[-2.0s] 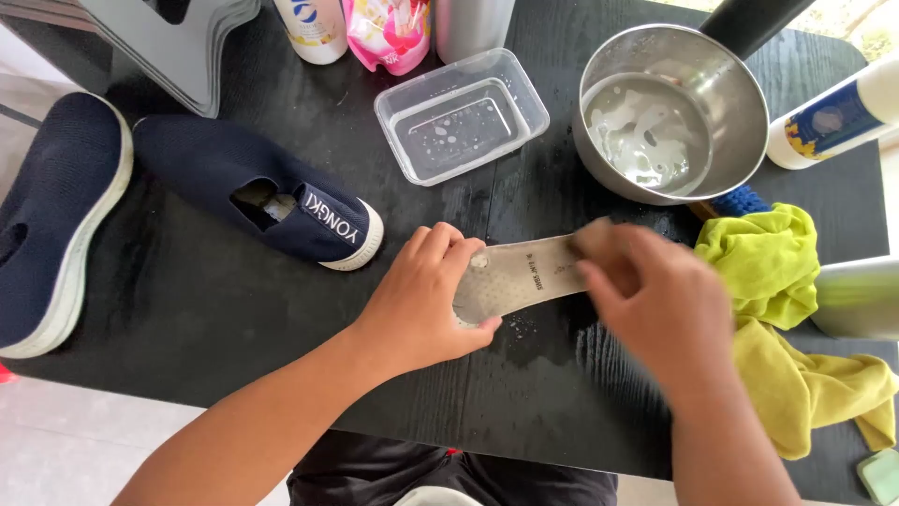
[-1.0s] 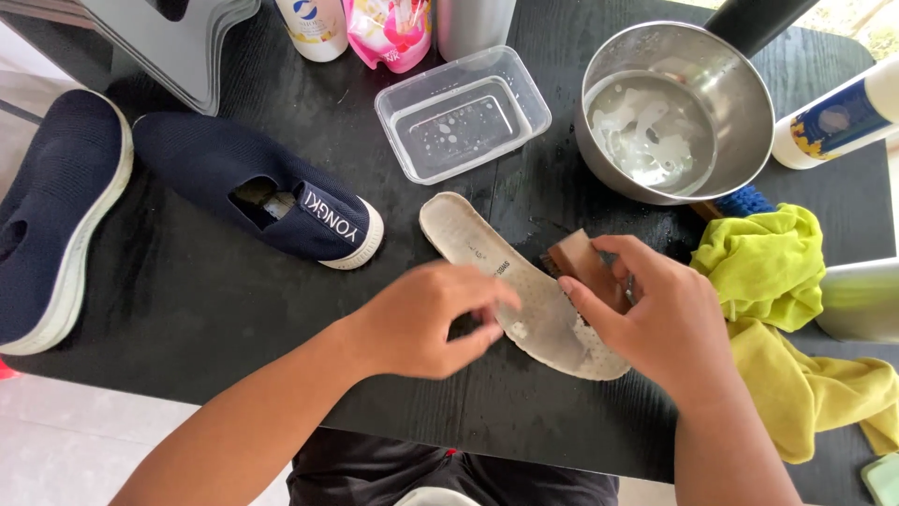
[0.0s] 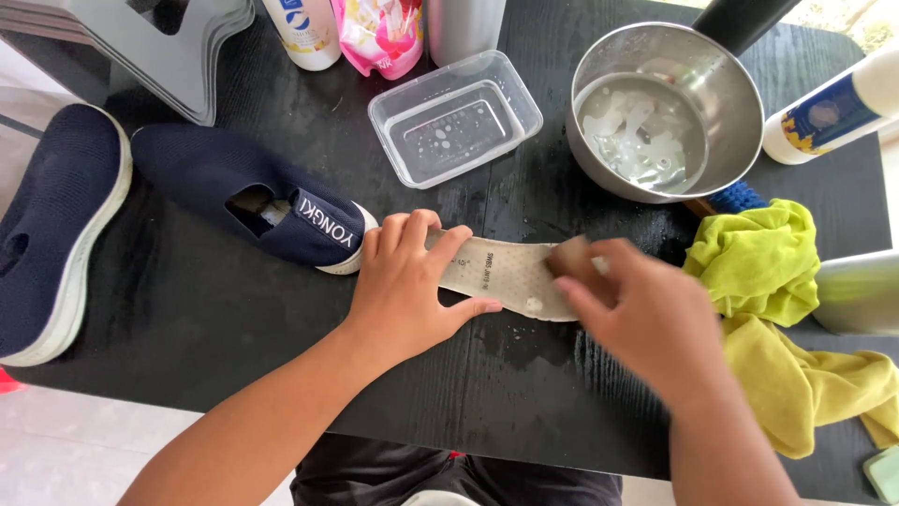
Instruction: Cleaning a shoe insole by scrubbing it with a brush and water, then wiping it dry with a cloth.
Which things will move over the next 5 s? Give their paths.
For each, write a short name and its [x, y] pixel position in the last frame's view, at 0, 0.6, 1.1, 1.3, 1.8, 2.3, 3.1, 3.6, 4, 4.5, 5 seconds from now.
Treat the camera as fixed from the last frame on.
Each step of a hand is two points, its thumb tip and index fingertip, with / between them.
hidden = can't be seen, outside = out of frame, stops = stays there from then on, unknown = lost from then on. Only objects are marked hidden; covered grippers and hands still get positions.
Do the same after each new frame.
white perforated shoe insole: [508, 275] [512, 271] [511, 270] [511, 271] [516, 251] [529, 260] [549, 236] [544, 213] [530, 197] [473, 161] [491, 156]
wooden brush with dark bristles: [582, 270] [652, 245] [620, 247] [558, 275] [631, 269] [658, 335] [670, 370] [649, 378] stops
lime green cloth: [756, 261] [756, 261] [756, 261] [756, 261] [756, 261] [756, 261] [756, 261] [796, 285] [525, 375] [518, 278] [480, 325]
left hand: [499, 306]/[465, 238] [495, 304]/[460, 240] [491, 305]/[467, 228] [493, 305]/[473, 233] [485, 277]/[461, 237] [465, 268]/[461, 274] [472, 268]/[480, 257] [458, 255]/[469, 243] [440, 254]/[460, 239] [388, 231]/[449, 239] [387, 249]/[434, 223]
right hand: [562, 288]/[587, 272] [630, 257]/[672, 236] [599, 268]/[633, 238] [540, 296]/[561, 255] [638, 254]/[656, 245] [667, 333]/[694, 326] [653, 386]/[688, 362] [783, 306]/[877, 300] [536, 415]/[527, 389] [492, 301]/[515, 238] [469, 372]/[447, 321]

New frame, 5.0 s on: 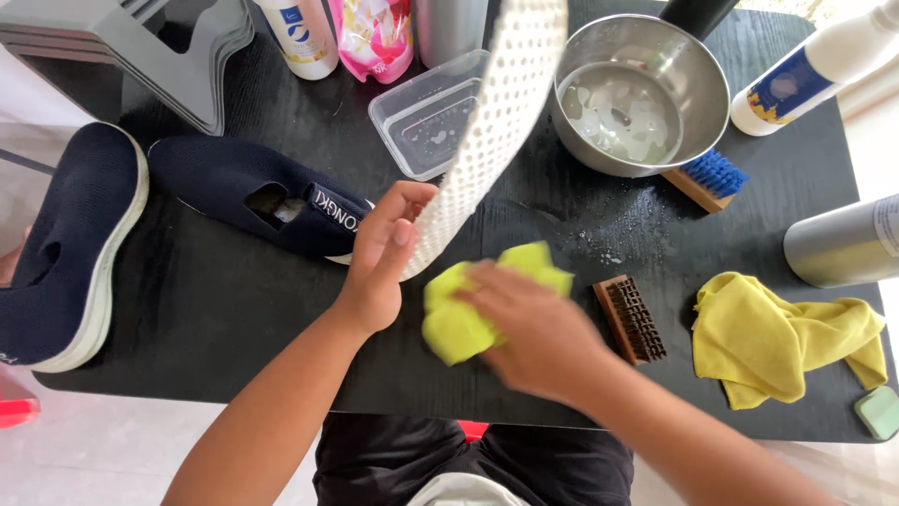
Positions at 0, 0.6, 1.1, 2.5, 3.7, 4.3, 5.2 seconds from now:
white perforated shoe insole: [492, 134] [479, 156] [467, 151] [530, 203] [518, 272] [476, 303] [515, 323]
lime green cloth: [489, 298] [574, 205] [509, 293] [618, 240] [633, 243] stops
yellow cloth: [780, 337] [780, 337] [780, 337] [780, 337] [459, 292] [506, 238] [491, 255]
left hand: [407, 219]/[444, 200] [400, 196]/[470, 213] [395, 195]/[461, 203] [469, 243]/[461, 227] [432, 355]/[427, 278] [481, 376]/[442, 288] [466, 216]/[492, 213]
right hand: [481, 343]/[458, 297] [525, 234]/[546, 173] [523, 346]/[468, 286] [623, 263]/[621, 197] [446, 346]/[446, 275] [536, 288]/[521, 226] [511, 282]/[504, 239]

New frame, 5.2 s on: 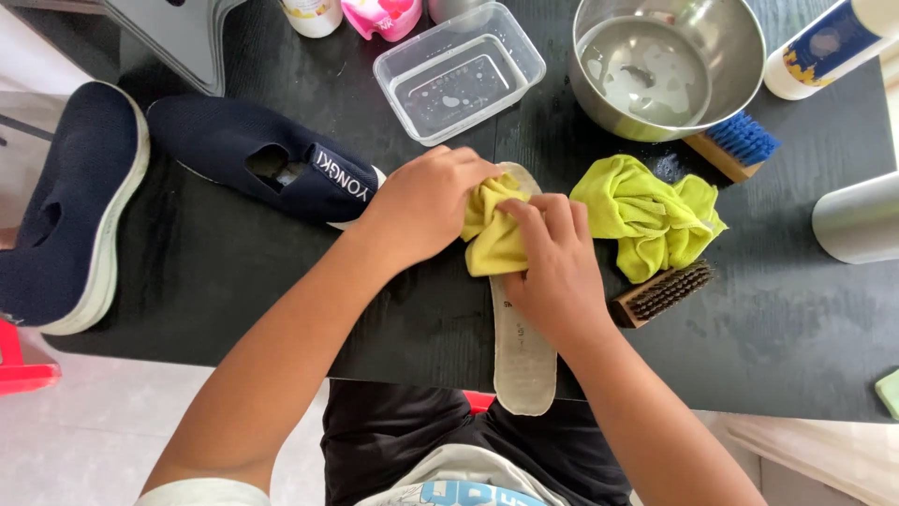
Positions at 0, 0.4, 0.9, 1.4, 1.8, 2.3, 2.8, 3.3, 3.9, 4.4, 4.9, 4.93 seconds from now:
white perforated shoe insole: [517, 295] [514, 291] [515, 289] [528, 275] [538, 287] [549, 269] [539, 271] [506, 260] [527, 259] [498, 366] [513, 357] [512, 358]
yellow cloth: [494, 225] [545, 251] [503, 277] [559, 369] [531, 260] [606, 334] [657, 308] [558, 267] [660, 328] [532, 271] [598, 273] [590, 276]
left hand: [468, 183]/[496, 180] [494, 188]/[502, 175] [503, 205]/[509, 186] [512, 213]/[493, 188] [505, 249]/[537, 198] [518, 261]/[537, 199] [493, 253]/[534, 208] [520, 301]/[522, 243] [521, 303]/[530, 214] [493, 315]/[472, 305] [506, 264]/[533, 221] [505, 262]/[530, 225]
right hand: [514, 253]/[507, 208] [562, 258]/[560, 229] [529, 311]/[502, 273] [576, 377]/[569, 356] [542, 311]/[526, 249] [636, 379]/[608, 322] [689, 324]/[673, 279] [588, 322]/[561, 258] [677, 343]/[669, 322] [545, 320]/[544, 273] [577, 280]/[627, 281] [573, 281]/[617, 273]

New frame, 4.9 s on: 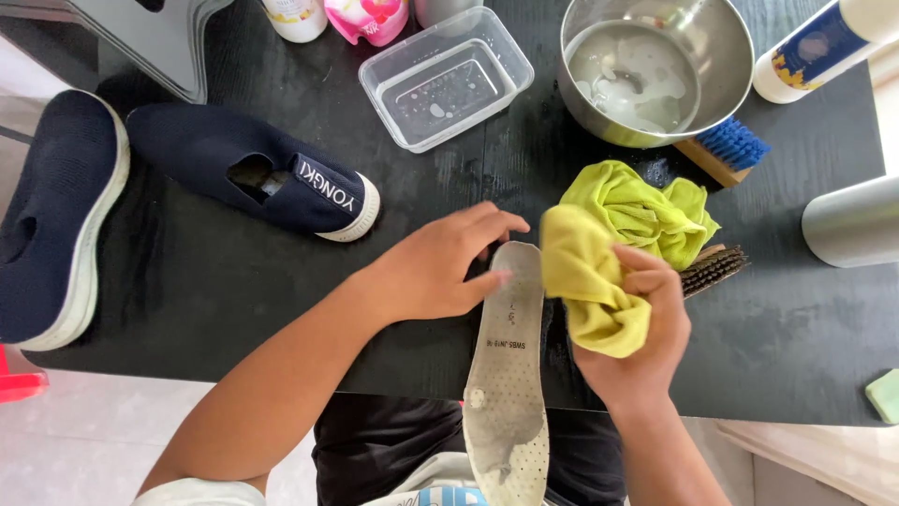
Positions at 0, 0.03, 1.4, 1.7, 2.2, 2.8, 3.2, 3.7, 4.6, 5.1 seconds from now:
white perforated shoe insole: [507, 368] [506, 369] [509, 294] [532, 337] [518, 302] [525, 328] [524, 331] [514, 334] [519, 300] [518, 306]
yellow cloth: [591, 281] [584, 284] [634, 309] [501, 261] [573, 416] [501, 202] [497, 229] [511, 302] [553, 261] [487, 215]
left hand: [498, 273]/[525, 228] [497, 271]/[522, 232] [448, 186]/[456, 163] [475, 192]/[483, 193] [465, 192]/[481, 183] [478, 214]/[484, 196] [477, 219]/[476, 209] [479, 214]/[476, 215] [458, 199]/[478, 183] [447, 189]/[466, 177]
right hand: [570, 289]/[621, 290] [566, 289]/[611, 282] [641, 333]/[652, 278] [534, 309]/[485, 260] [608, 475]/[577, 437] [522, 265]/[508, 214] [501, 285]/[490, 235] [523, 377]/[499, 312] [566, 302]/[542, 266] [514, 274]/[474, 218]

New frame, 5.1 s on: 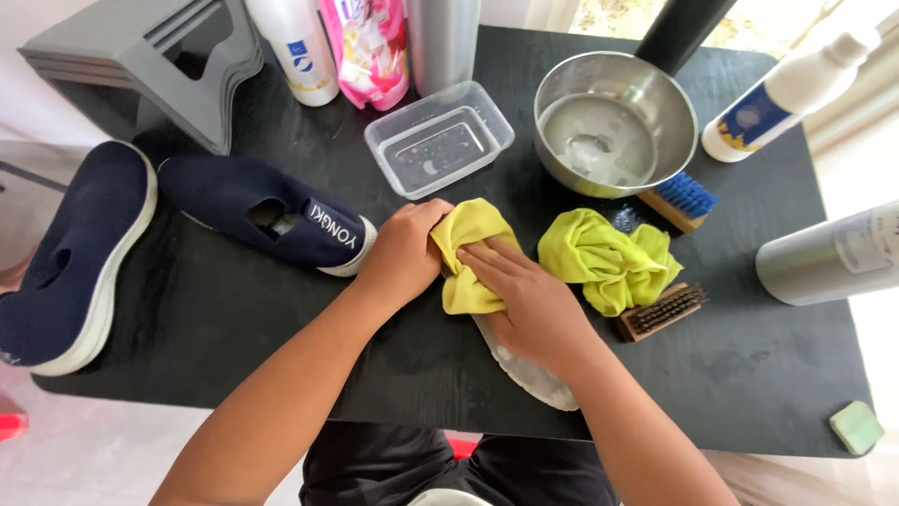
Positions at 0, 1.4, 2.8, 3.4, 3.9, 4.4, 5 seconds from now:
white perforated shoe insole: [503, 337] [510, 355] [540, 333] [471, 270] [479, 282] [490, 291] [495, 289]
lime green cloth: [608, 259] [608, 259] [608, 259] [608, 259] [608, 259] [797, 182] [768, 188]
yellow cloth: [473, 253] [462, 269] [737, 308] [762, 291] stops
left hand: [439, 231]/[456, 222] [438, 234]/[450, 230] [515, 355]/[536, 324] [474, 233]/[429, 267] [490, 249]/[453, 277] [506, 265]/[467, 284] [508, 265]/[505, 259]
right hand: [499, 307]/[463, 257] [480, 326]/[458, 278] [682, 346]/[718, 303] [665, 346]/[682, 291] [572, 302]/[624, 234] [846, 200]/outside [749, 265]/[724, 192]

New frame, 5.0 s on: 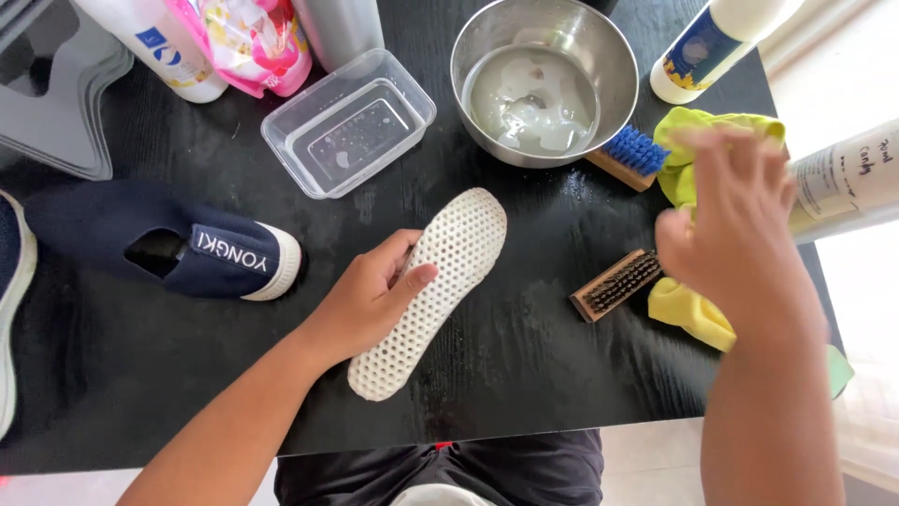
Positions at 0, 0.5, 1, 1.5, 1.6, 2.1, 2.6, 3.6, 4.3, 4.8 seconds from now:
wooden brush with dark bristles: [617, 284] [615, 261] outside [525, 75] [528, 76] [531, 72] [527, 79] [526, 78] [528, 79] [534, 49]
lime green cloth: [709, 152] [698, 132] stops
left hand: [436, 267]/[442, 253] [451, 286]/[435, 213] [444, 318]/[440, 241] [447, 308]/[440, 238] [444, 305]/[438, 239] [436, 300]/[435, 244] [433, 297]/[434, 248] stops
right hand: [702, 230]/[669, 149] [624, 292]/[627, 258] outside [519, 90]/[533, 68] [524, 92]/[536, 71] [535, 94]/[544, 69] [527, 102]/[541, 78] [525, 101]/[538, 80] [525, 100]/[541, 72] [534, 59]/[546, 19]

